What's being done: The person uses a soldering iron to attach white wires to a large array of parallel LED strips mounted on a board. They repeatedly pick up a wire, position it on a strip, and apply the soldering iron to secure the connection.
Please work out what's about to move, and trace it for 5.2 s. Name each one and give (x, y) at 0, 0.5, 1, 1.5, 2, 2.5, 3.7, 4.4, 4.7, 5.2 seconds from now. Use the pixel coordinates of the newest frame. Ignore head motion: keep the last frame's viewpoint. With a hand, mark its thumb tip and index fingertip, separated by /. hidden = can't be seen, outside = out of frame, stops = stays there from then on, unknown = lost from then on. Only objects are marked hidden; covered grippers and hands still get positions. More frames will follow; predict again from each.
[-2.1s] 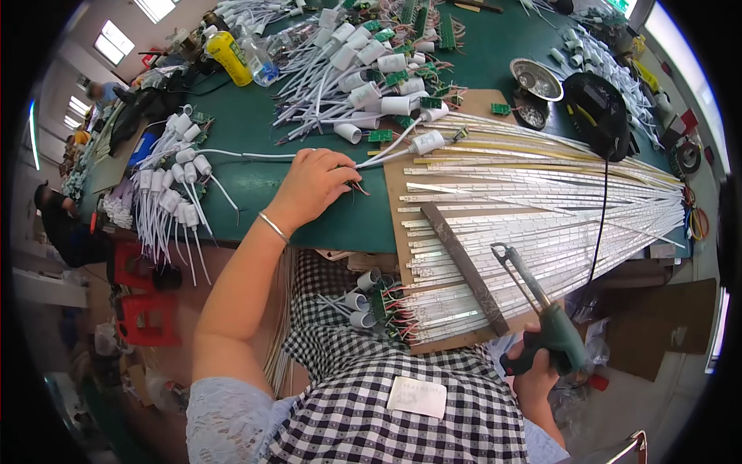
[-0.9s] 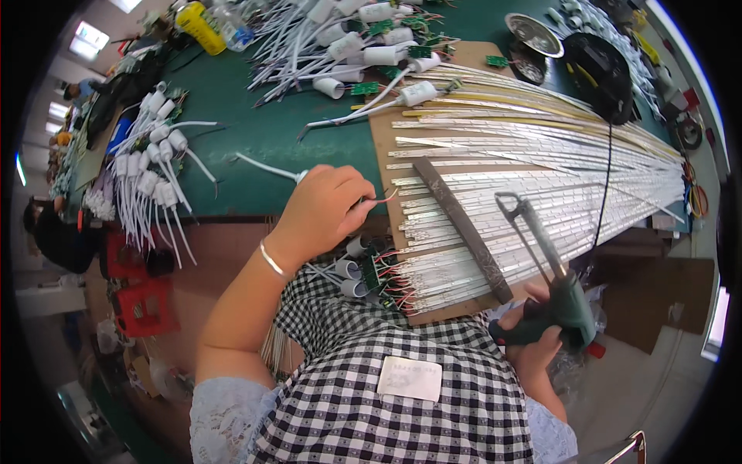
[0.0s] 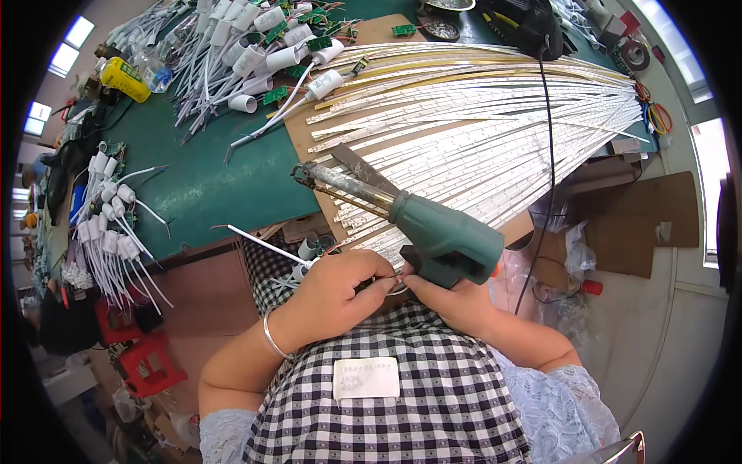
green soldering gun: (423, 223) (427, 228) (436, 216) (488, 284) (468, 292) (457, 289) (471, 291) stops
white LED driver with wire: (320, 268) (311, 253) (255, 250) hidden hidden hidden hidden hidden hidden hidden
left hand: (387, 284)/(386, 281) (385, 292)/(390, 280) (327, 257)/(336, 244) (340, 251)/(345, 241) (340, 251)/(347, 240) (341, 251)/(346, 240) (340, 250)/(347, 241) (338, 251)/(345, 240) (342, 255)/(346, 243) (343, 243)/(341, 240)
right hand: (406, 277)/(405, 261) (408, 277)/(409, 263) (412, 275)/(413, 251) (470, 313)/(466, 284) (477, 292)/(457, 282) (455, 326)/(455, 281) (478, 288)/(452, 286) (463, 301)/(453, 281) (455, 312)/(454, 282) (454, 316)/(455, 284)

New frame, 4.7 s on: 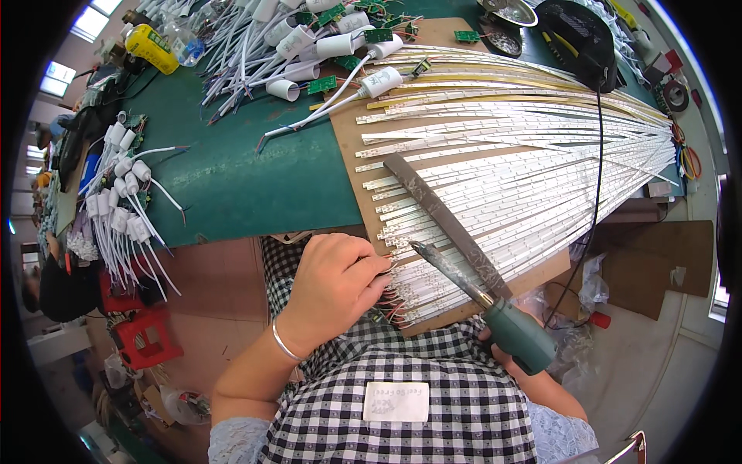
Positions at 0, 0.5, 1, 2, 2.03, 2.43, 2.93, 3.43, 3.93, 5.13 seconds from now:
green soldering gun: (503, 318) (502, 319) (495, 318) (497, 321) (497, 321) (500, 317) (492, 318) (488, 318) (502, 323) (524, 304)
left hand: (379, 273)/(386, 263) (380, 259)/(379, 257) (382, 257)/(381, 257) (377, 269)/(381, 265) (380, 270)/(384, 266) (381, 264)/(381, 256) (382, 263)/(383, 253) (382, 262)/(383, 254) (382, 262)/(383, 253) (390, 283)/(390, 278)
right hand: (481, 342)/(484, 311) (478, 344)/(484, 312) (500, 349)/(482, 309) (477, 347)/(483, 315) (478, 347)/(483, 315) (478, 344)/(487, 315) (493, 338)/(482, 314) (488, 321)/(477, 314) (503, 318)/(481, 316) (507, 332)/(505, 301)

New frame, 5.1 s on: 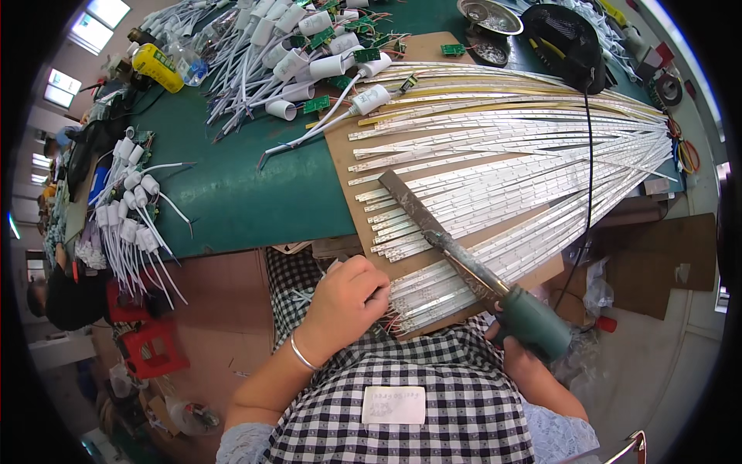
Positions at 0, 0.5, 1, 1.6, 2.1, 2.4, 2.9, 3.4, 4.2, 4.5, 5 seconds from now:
green soldering gun: (518, 309) (530, 304) (553, 289) (560, 289) (523, 306) (512, 315) (503, 325) (501, 329) (492, 329) stops
white LED driver with wire: (336, 269) (346, 276) (327, 292) (327, 292) hidden hidden hidden hidden hidden hidden hidden
white LED driver with wire: (371, 99) (371, 99) (371, 99) (369, 95) (297, 236) (304, 255) (306, 253) (314, 258) stops
left hand: (385, 291)/(384, 286) (395, 305)/(399, 270) (364, 225)/(365, 203) (423, 72)/(415, 64) (370, 258)/(362, 253) (377, 271)/(375, 269) (382, 269)/(380, 269) (380, 288)/(388, 279) stops
right hand: (501, 337)/(500, 307) (511, 336)/(508, 297) (528, 320)/(522, 286) (539, 322)/(535, 287) (505, 343)/(504, 301) (493, 347)/(494, 314) (488, 349)/(487, 326) (487, 356)/(490, 323) (486, 349)/(486, 323) (484, 350)/(482, 325) (487, 345)/(481, 328)

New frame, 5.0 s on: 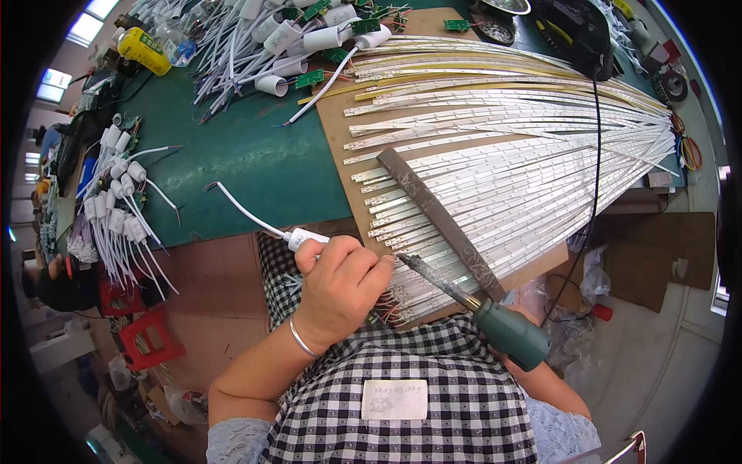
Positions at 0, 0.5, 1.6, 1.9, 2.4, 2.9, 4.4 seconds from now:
green soldering gun: (494, 319) (490, 318) (511, 313) (505, 317) (497, 318) (513, 315) (615, 32)
right hand: (489, 335)/(482, 316) (485, 339)/(481, 320) (488, 341)/(492, 312) (486, 343)/(491, 311) (496, 338)/(485, 320) (489, 340)/(490, 314) (588, 42)/(593, 39)

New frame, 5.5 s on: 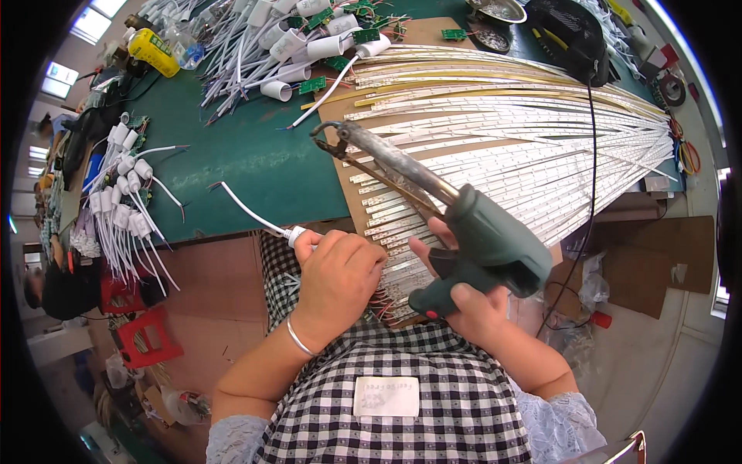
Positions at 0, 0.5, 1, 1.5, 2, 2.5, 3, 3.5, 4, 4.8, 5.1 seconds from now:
green soldering gun: (475, 220) (461, 220) (460, 215) (510, 312) (490, 311) (525, 263) (457, 222) stops
right hand: (448, 290)/(448, 219) (436, 287)/(445, 215) (439, 282)/(443, 216) (496, 338)/(491, 320) (482, 341)/(478, 325) (493, 313)/(491, 261) (434, 287)/(431, 225) stops

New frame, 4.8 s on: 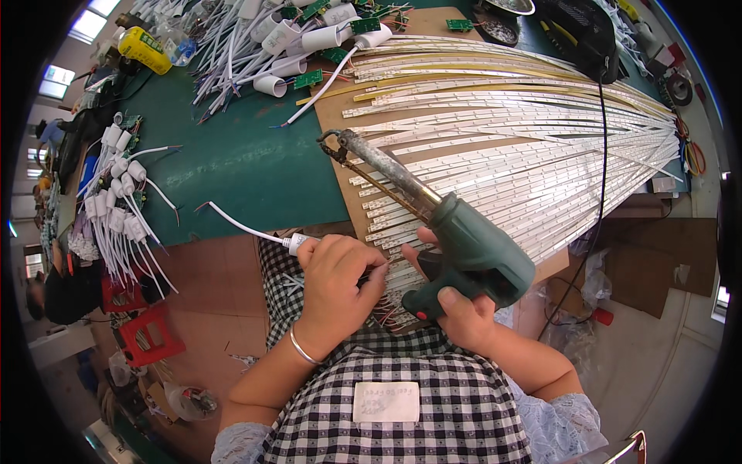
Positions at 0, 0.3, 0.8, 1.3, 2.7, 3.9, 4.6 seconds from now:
green soldering gun: (459, 225) (458, 226) (550, 299) (497, 329) (523, 316) (538, 310) (546, 297)
left hand: (379, 269)/(377, 267) (379, 266)/(377, 265) (378, 260)/(373, 265) (379, 258)/(376, 264) (379, 260)/(376, 264) (369, 274)/(363, 253) (310, 125)/(294, 118)
right hand: (434, 295)/(438, 226) (434, 294)/(438, 225) (514, 342)/(496, 294) (489, 331)/(483, 319) (500, 340)/(494, 319) (511, 341)/(516, 300) (514, 335)/(516, 294)

